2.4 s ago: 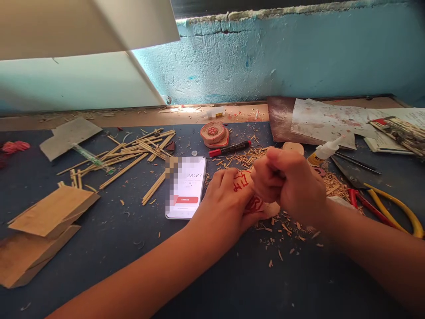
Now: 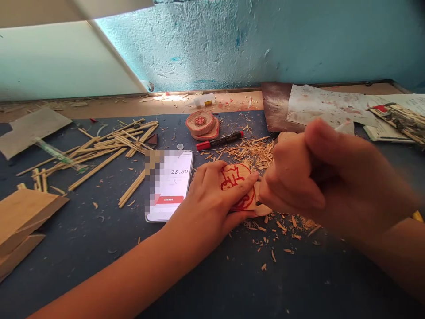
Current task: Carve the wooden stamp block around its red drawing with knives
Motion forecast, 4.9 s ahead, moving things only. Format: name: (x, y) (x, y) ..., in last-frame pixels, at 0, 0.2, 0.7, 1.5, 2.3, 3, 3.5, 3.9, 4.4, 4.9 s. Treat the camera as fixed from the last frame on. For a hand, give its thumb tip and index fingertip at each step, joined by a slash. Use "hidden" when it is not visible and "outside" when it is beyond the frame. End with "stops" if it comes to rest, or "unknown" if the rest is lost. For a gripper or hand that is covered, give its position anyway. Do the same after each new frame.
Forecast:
left hand: (250, 210)/(258, 179) (250, 210)/(256, 180) (249, 211)/(253, 176) (254, 213)/(252, 186) (245, 211)/(251, 176) (248, 209)/(249, 190) (246, 210)/(250, 185) (245, 210)/(251, 181) (248, 208)/(253, 190) (243, 208)/(253, 187)
right hand: (283, 119)/(332, 210) (283, 137)/(315, 216) (287, 101)/(326, 190) (265, 133)/(302, 209) (292, 115)/(313, 173) (282, 131)/(292, 195) (285, 122)/(300, 184) (299, 120)/(314, 187) (255, 145)/(279, 201) (285, 118)/(328, 216)

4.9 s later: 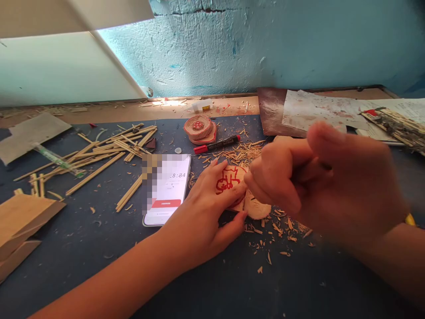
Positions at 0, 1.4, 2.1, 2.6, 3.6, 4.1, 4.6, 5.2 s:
right hand: (274, 125)/(314, 216) (257, 170)/(300, 233) (263, 152)/(292, 213) (287, 150)/(311, 227) unknown

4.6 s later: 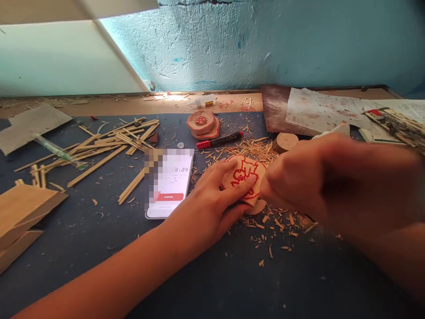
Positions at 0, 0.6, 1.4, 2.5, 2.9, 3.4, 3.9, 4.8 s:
wooden stamp block with red drawing: (242, 181) (238, 182) (238, 183) (238, 185) (237, 186) (238, 185) (230, 185) (230, 185)
left hand: (244, 205)/(258, 184) (240, 204)/(250, 182) (240, 205)/(250, 177) (242, 207)/(248, 179) (241, 206)/(248, 177) (242, 206)/(248, 175) (193, 159)/(206, 148) (150, 171)/(173, 152)
right hand: (282, 144)/(325, 218) (281, 129)/(301, 195) (290, 141)/(303, 207) (297, 115)/(310, 190) (284, 123)/(305, 197) (292, 117)/(314, 194) (271, 132)/(286, 197) (267, 138)/(283, 201)

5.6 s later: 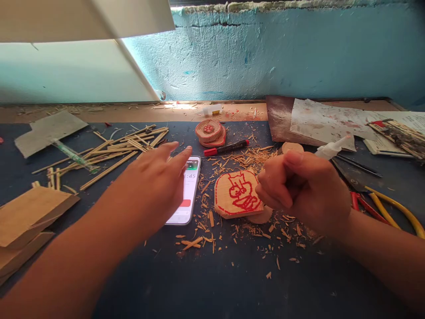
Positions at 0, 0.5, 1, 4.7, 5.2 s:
wooden stamp block with red drawing: (238, 194) (244, 191) hidden (238, 205) (241, 204)
left hand: (186, 172)/(194, 152) (247, 214)/(262, 188) unknown
right hand: (278, 150)/(292, 209) (304, 133)/(349, 223) (275, 164)/(298, 223) unknown

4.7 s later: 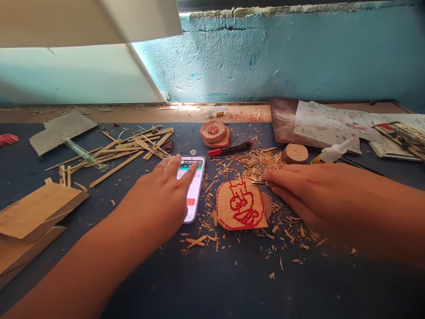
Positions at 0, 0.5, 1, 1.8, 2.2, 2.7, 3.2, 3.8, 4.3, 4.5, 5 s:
wooden stamp block with red drawing: (241, 205) (244, 204) (231, 183) (213, 166) (211, 164) (211, 164) (208, 160) stops
thin carving knife: hidden (273, 189) (272, 169) (259, 173) (250, 176) (248, 177) (249, 176) (249, 177) (249, 179) stops
left hand: (176, 195)/(190, 166) (264, 236)/(246, 175) (244, 202)/(226, 163) (236, 178)/(203, 154) (234, 176)/(197, 153) (231, 179)/(197, 153) (232, 175)/(191, 151) (224, 176)/(189, 153) (222, 180)/(195, 150) (222, 180)/(195, 151) (220, 178)/(193, 146)

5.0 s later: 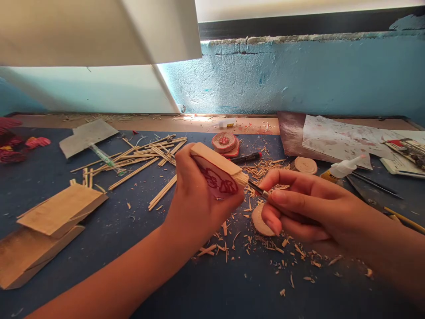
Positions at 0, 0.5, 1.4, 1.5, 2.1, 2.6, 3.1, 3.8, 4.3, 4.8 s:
thin carving knife: (264, 193) (265, 195) (265, 197) (263, 196) (261, 197) (262, 198) (285, 189) (276, 193) (272, 198) (265, 194)
left hand: (232, 188)/(212, 158) (231, 189)/(210, 151) (230, 186)/(218, 151) (227, 186)/(218, 151) (225, 187)/(221, 151) (226, 189)/(219, 152) (228, 194)/(218, 152) (229, 191)/(208, 151) (225, 190)/(209, 153) (224, 192)/(207, 153)
right hand: (269, 192)/(263, 194) (265, 190)/(263, 197) (262, 192)/(262, 198) (261, 192)/(261, 197) (258, 193)/(257, 197) (261, 194)/(261, 198) (272, 196)/(267, 193) (275, 202)/(251, 200) (270, 204)/(245, 194) (264, 203)/(240, 188)

